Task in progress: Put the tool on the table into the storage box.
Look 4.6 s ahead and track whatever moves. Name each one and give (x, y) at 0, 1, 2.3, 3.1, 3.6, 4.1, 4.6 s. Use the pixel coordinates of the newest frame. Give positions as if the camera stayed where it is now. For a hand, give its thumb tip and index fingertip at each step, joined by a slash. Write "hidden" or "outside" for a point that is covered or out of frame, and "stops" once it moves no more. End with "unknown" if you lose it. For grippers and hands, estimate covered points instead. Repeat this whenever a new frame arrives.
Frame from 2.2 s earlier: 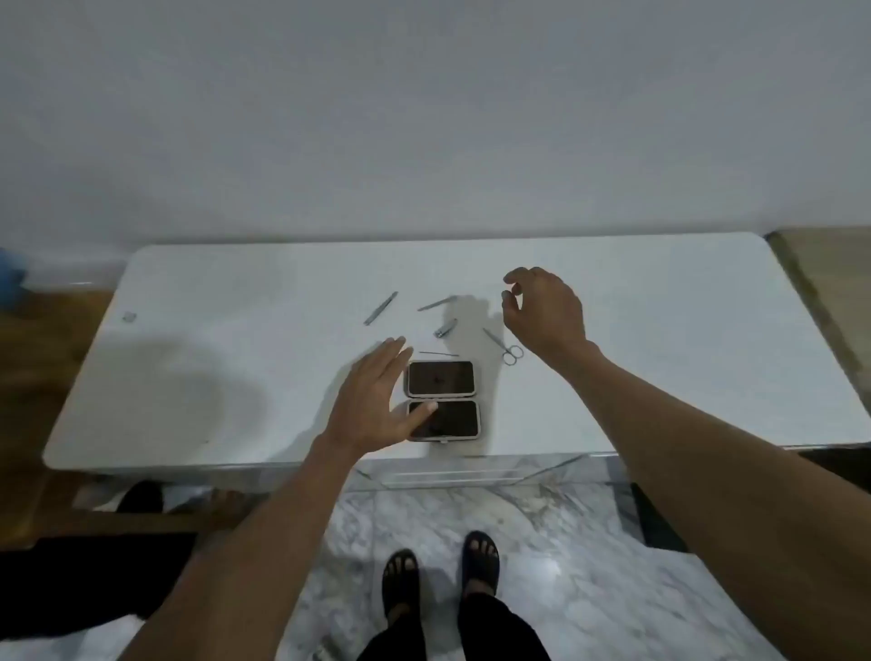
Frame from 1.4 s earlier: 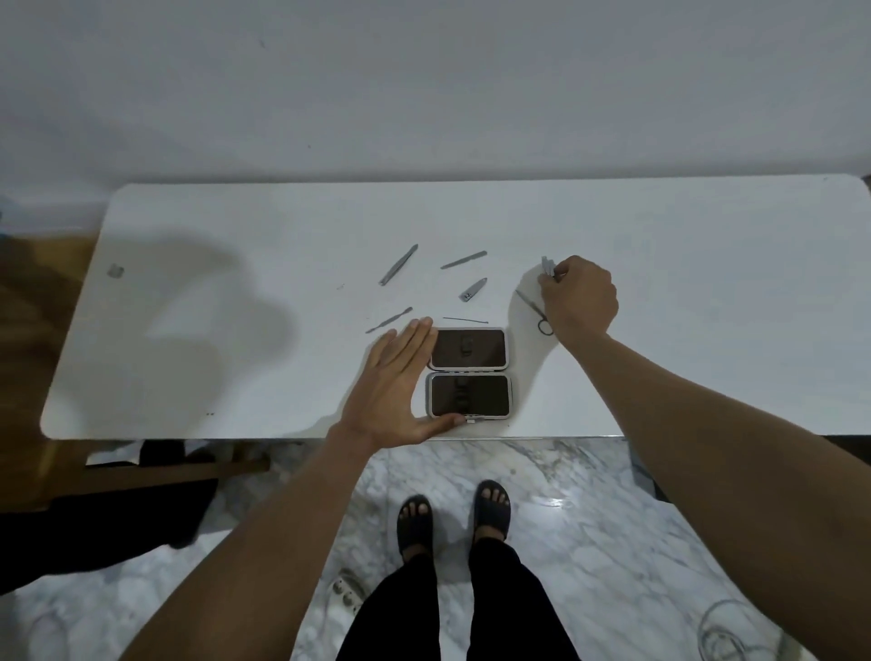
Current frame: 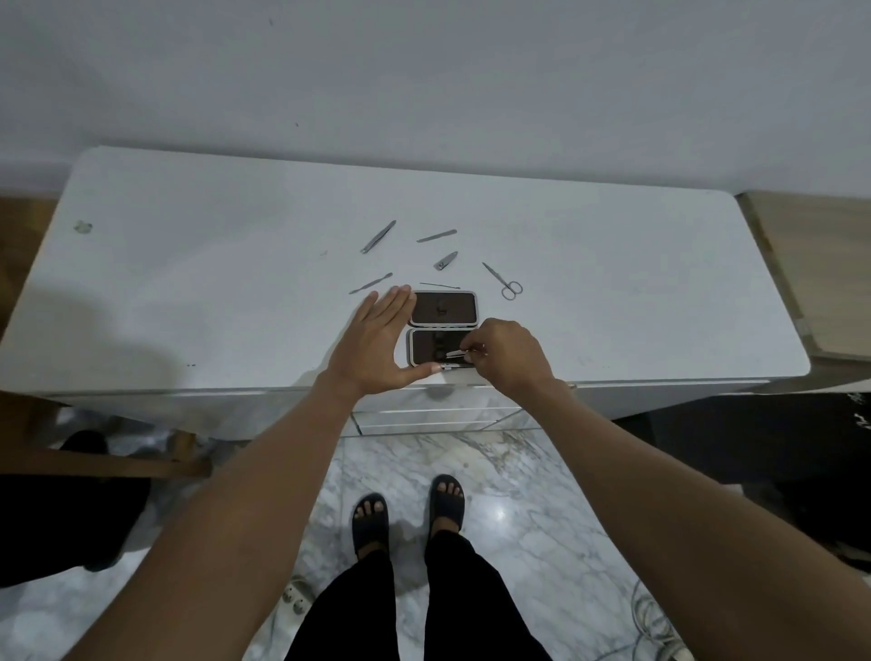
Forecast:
small manicure scissors: (504, 282) hidden (475, 319) (473, 345) (472, 343) (471, 342) (448, 345)
right hand: (472, 352)/(463, 348) (476, 287)/(469, 286) (503, 315)/(506, 321) (499, 339)/(501, 339) (494, 339)/(500, 340) (489, 334)/(492, 336) (472, 339)/(474, 341)

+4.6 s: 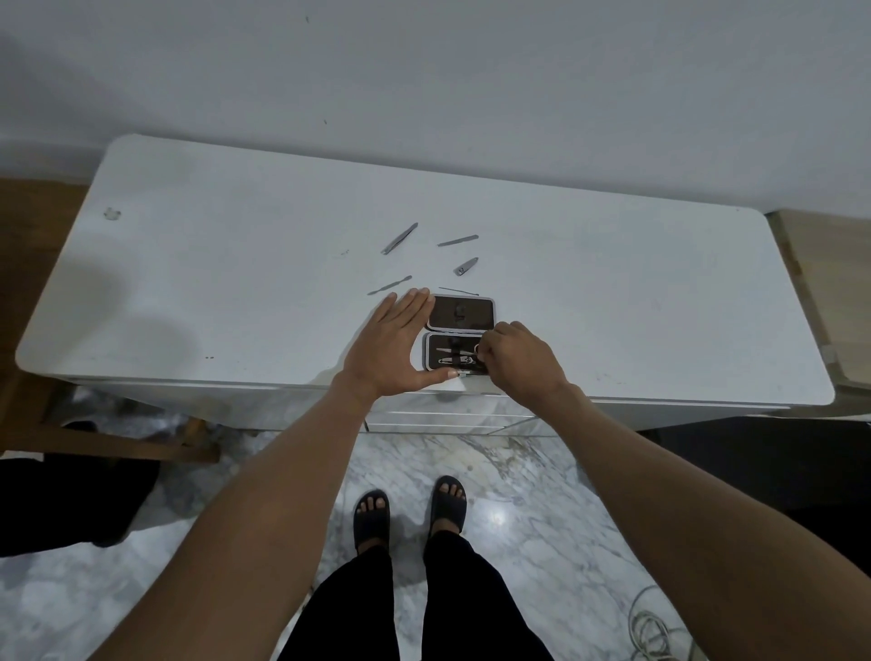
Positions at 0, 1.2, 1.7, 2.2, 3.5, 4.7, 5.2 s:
silver slanted nail clipper: (467, 266) hidden hidden (493, 296) (457, 341) stops
right hand: (489, 347)/(490, 349) (457, 255)/(478, 263) (475, 271)/(474, 273) (494, 293)/(492, 293) (469, 341)/(470, 337) (467, 234)/(460, 234) (477, 251)/(472, 242)

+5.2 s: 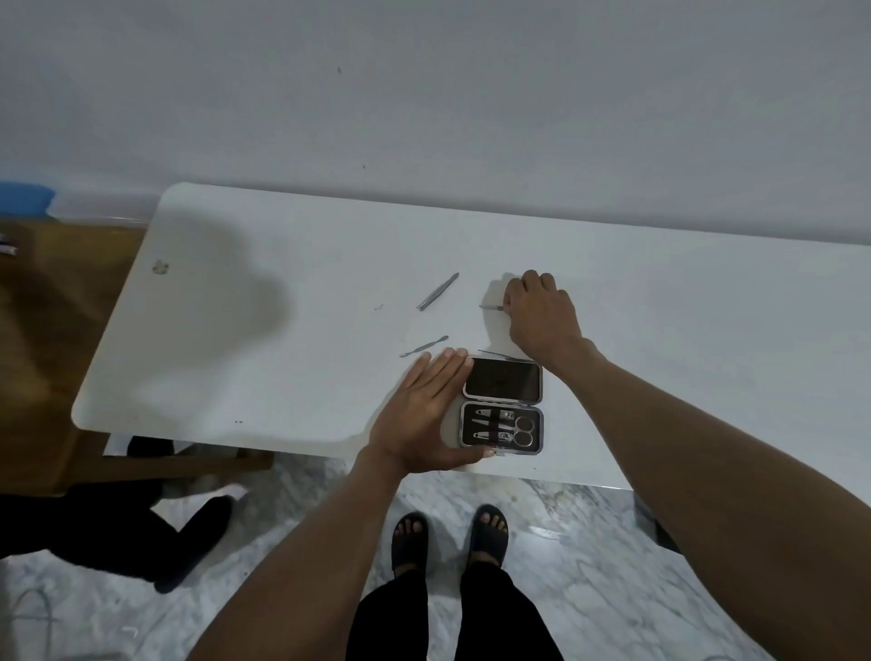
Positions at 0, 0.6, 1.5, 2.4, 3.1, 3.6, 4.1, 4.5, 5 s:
right hand: (523, 307)/(519, 295) (533, 317)/(529, 312) (536, 321)/(539, 321) (499, 302)/(499, 301) (532, 316)/(540, 310) (530, 322)/(532, 323) (539, 327)/(539, 323) (546, 320)/(539, 321) (535, 321)/(532, 313)

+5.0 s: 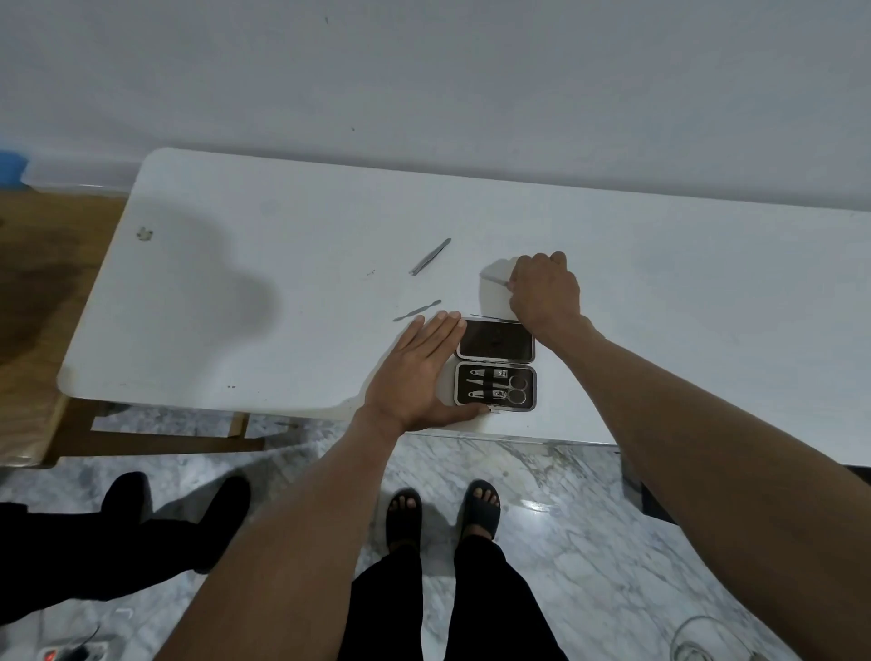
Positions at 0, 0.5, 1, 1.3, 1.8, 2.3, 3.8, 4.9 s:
flat metal nail file: (501, 282) (501, 281) (501, 278) (502, 277) (500, 280) (500, 293) (521, 351) (492, 349)
right hand: (527, 284)/(524, 277) (527, 282)/(526, 269) (529, 291)/(527, 280) (527, 298)/(527, 282) (530, 301)/(524, 287) (534, 300)/(524, 295) (541, 358)/(533, 351) (514, 350)/(503, 345)

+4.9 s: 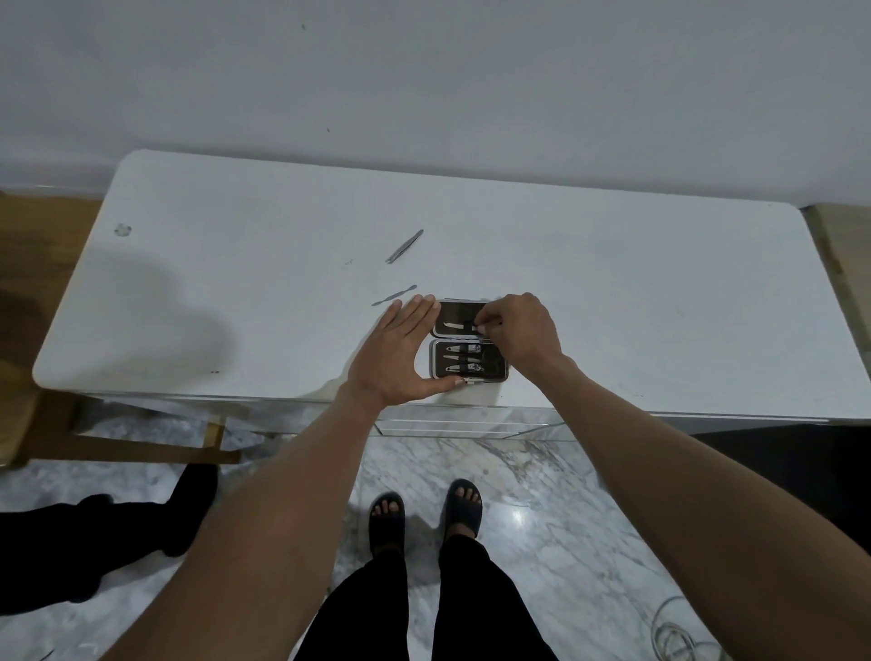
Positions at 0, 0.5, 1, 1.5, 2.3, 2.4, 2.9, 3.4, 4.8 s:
metal tweezers: (404, 245) (404, 245) (404, 245) (405, 245) (428, 231) (450, 247) (477, 307) (492, 322) (467, 322)
right hand: (485, 325)/(475, 323) (494, 293)/(487, 292) (476, 291)/(474, 287) (417, 242)/(411, 234) (427, 243)/(434, 233) (437, 246)/(443, 227) (485, 300)/(499, 301) (508, 328)/(503, 322) (492, 302)/(488, 303)

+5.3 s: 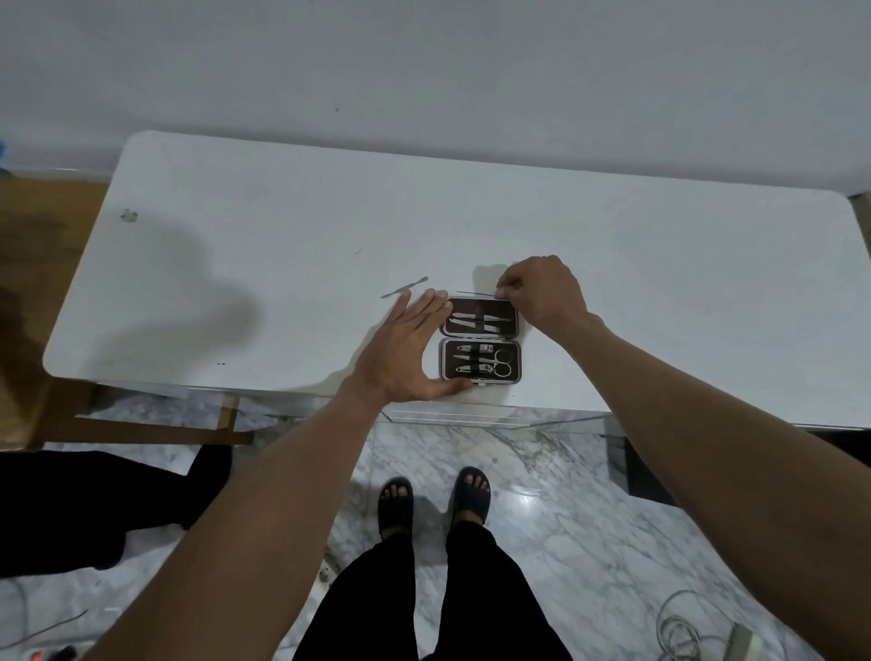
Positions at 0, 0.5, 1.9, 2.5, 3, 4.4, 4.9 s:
thin metal ear pick: (476, 293) (480, 292) (482, 287) (488, 278) (501, 291) (494, 311) (480, 313)
right hand: (504, 292)/(498, 292) (501, 286)/(497, 292) (502, 280)/(506, 276) (506, 282)/(512, 274) (535, 294)/(520, 294) (522, 311)/(509, 312) (512, 313)/(498, 315)

